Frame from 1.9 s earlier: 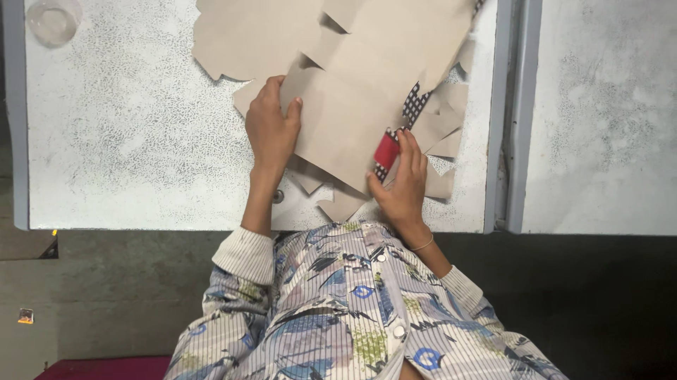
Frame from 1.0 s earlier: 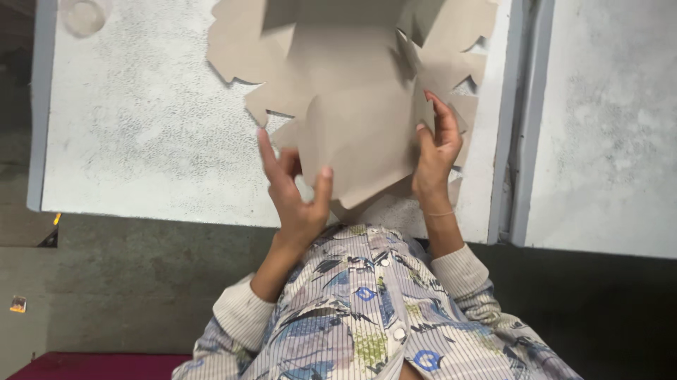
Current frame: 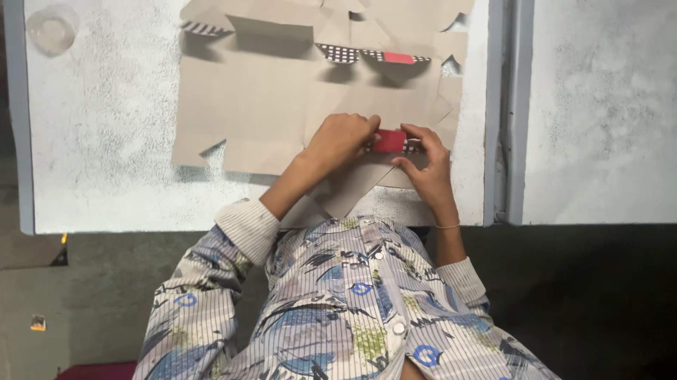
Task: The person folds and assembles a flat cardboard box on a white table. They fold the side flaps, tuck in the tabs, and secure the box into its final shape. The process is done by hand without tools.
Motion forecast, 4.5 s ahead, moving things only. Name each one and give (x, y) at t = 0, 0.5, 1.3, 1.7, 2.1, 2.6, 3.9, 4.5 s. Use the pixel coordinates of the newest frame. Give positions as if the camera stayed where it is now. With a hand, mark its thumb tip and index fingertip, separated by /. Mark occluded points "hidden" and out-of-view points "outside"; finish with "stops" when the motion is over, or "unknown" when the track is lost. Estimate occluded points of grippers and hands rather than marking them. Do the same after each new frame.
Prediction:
red and checkered cardboard box blank: (307, 106) (312, 97) (304, 111) (300, 111) (292, 111) (297, 112) (299, 108) (294, 106)
left hand: (376, 138)/(368, 133) (368, 130)/(366, 118) (368, 135)/(358, 92) (368, 129)/(355, 85) (361, 127)/(370, 96) (359, 130)/(375, 107) (360, 130)/(351, 81) (355, 138)/(344, 97)
right hand: (386, 158)/(398, 128) (390, 140)/(402, 132) (390, 133)/(405, 113) (369, 162)/(363, 142) (371, 167)/(358, 148) (425, 158)/(412, 136) (442, 130)/(446, 137) (400, 133)/(415, 116)

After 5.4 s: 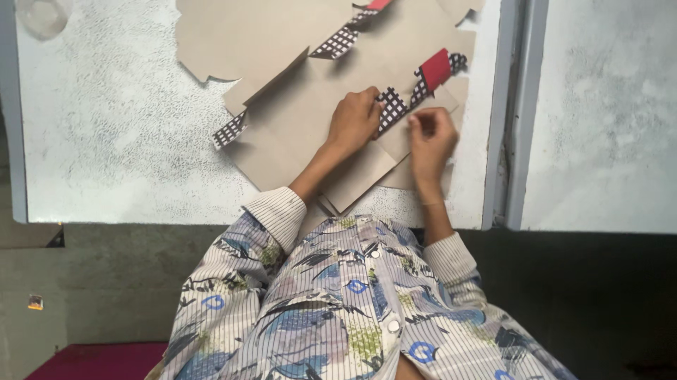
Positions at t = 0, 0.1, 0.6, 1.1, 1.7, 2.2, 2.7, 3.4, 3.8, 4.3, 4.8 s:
red and checkered cardboard box blank: (344, 97) (344, 94) (344, 91) (343, 86) (340, 88) (340, 84) (338, 82) (346, 84) (356, 57) (361, 56) (356, 61)
left hand: (383, 101)/(379, 108) (386, 99)/(381, 99) (386, 103)/(389, 81) (385, 109)/(397, 86) (381, 105)/(397, 85) (381, 103)/(397, 84) (378, 102)/(395, 83) (358, 155)/(376, 119) (366, 129)/(388, 102) (364, 125)/(386, 99) (363, 117)/(380, 91)
right hand: (412, 113)/(415, 115) (405, 112)/(409, 114) (398, 101)/(410, 114) (407, 99)/(416, 110) (385, 112)/(390, 118) (375, 123)/(383, 129) (372, 126)/(380, 125) (408, 119)/(408, 110) (394, 120)/(396, 120) (398, 100)/(405, 101) (363, 137)/(372, 140)

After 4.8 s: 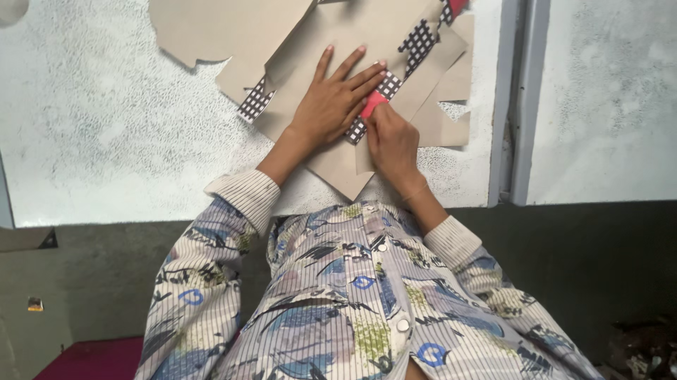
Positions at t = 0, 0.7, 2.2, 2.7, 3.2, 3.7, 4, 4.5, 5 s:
red and checkered cardboard box blank: (358, 38) (342, 30) (340, 51) (341, 53) (342, 46) (337, 43) (330, 38) (333, 36) (334, 43)
left hand: (366, 98)/(383, 71) (370, 77)/(374, 39) (373, 142)/(385, 105) (373, 139)/(385, 105) (378, 138)/(387, 104) (299, 176)/(304, 115) (282, 148)/(292, 116) (298, 147)/(295, 135) (289, 116)/(274, 98)
right hand: (366, 120)/(376, 123) (384, 152)/(399, 129) (388, 128)/(396, 130) (379, 141)/(388, 148) (369, 184)/(384, 182) (361, 135)/(375, 122) (384, 160)/(398, 127) (387, 165)/(378, 132) (396, 123)/(404, 125)

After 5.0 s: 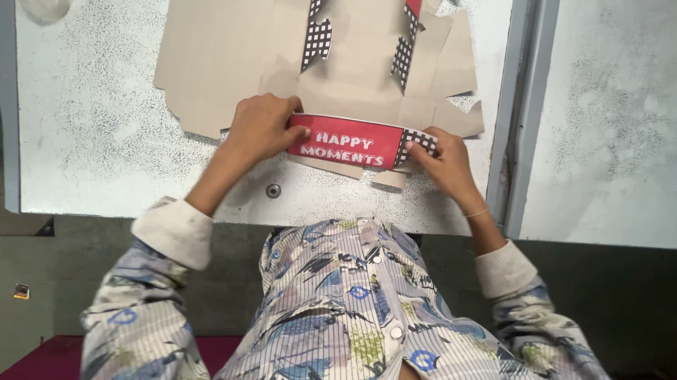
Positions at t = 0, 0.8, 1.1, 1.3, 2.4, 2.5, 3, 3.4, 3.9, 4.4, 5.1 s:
red and checkered cardboard box blank: (358, 69) (357, 81) (351, 82) (351, 81) (361, 74) (364, 67) (360, 61) (366, 63) (366, 55) (381, 95) (383, 87)
left hand: (309, 131)/(296, 113) (299, 119)/(307, 92) (290, 128)/(290, 99) (290, 128)/(290, 99) (348, 123)/(352, 95) (345, 96)/(356, 77) (299, 70)/(304, 40) (326, 93)/(324, 70) (336, 93)/(331, 64) (353, 115)/(366, 101) (319, 89)/(286, 44)
right hand: (408, 147)/(414, 149) (298, 146)/(308, 145) (292, 145)/(309, 143) (314, 152)/(333, 152) (356, 151)/(361, 96) (382, 120)/(366, 77) (424, 92)/(423, 69) (366, 175)/(368, 128) (395, 153)/(381, 129) (423, 126)/(404, 113) (418, 75)/(432, 72)

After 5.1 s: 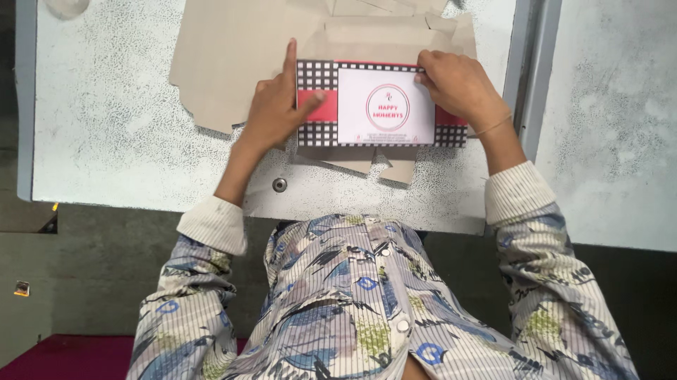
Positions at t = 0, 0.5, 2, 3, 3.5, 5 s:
left hand: (319, 91)/(287, 46) (347, 131)/(349, 92) (312, 98)/(309, 77) (328, 130)/(322, 94) (274, 104)/(278, 81) (329, 120)/(339, 89)
right hand: (418, 78)/(431, 74) (390, 99)/(392, 78) (357, 128)/(380, 82) (355, 117)/(378, 104) (352, 120)/(360, 80) (404, 128)/(409, 131)

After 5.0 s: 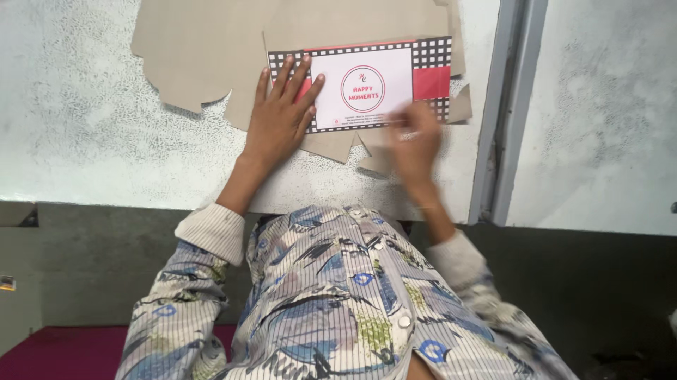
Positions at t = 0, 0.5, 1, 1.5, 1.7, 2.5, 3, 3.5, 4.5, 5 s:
red and checkered cardboard box blank: (360, 72) (360, 65) (364, 65) (361, 63) (360, 64) (378, 61) (384, 64) (381, 71) (384, 56) (366, 61)
left hand: (312, 108)/(322, 75) (310, 102)/(309, 63) (313, 103)/(311, 63) (313, 101)/(311, 61) (312, 104)/(315, 66) (325, 97)/(303, 36) (271, 93)/(284, 75) (363, 123)/(358, 81) (353, 85)/(351, 47) (341, 64)/(332, 33)
right hand: (390, 116)/(395, 119) (319, 122)/(336, 118) (310, 127)/(321, 123) (313, 124)/(324, 118) (323, 128)/(336, 126) (398, 70)/(411, 10) (357, 181)/(360, 155) (463, 21)/outside (481, 77)/(457, 25) (415, 86)/(411, 34)

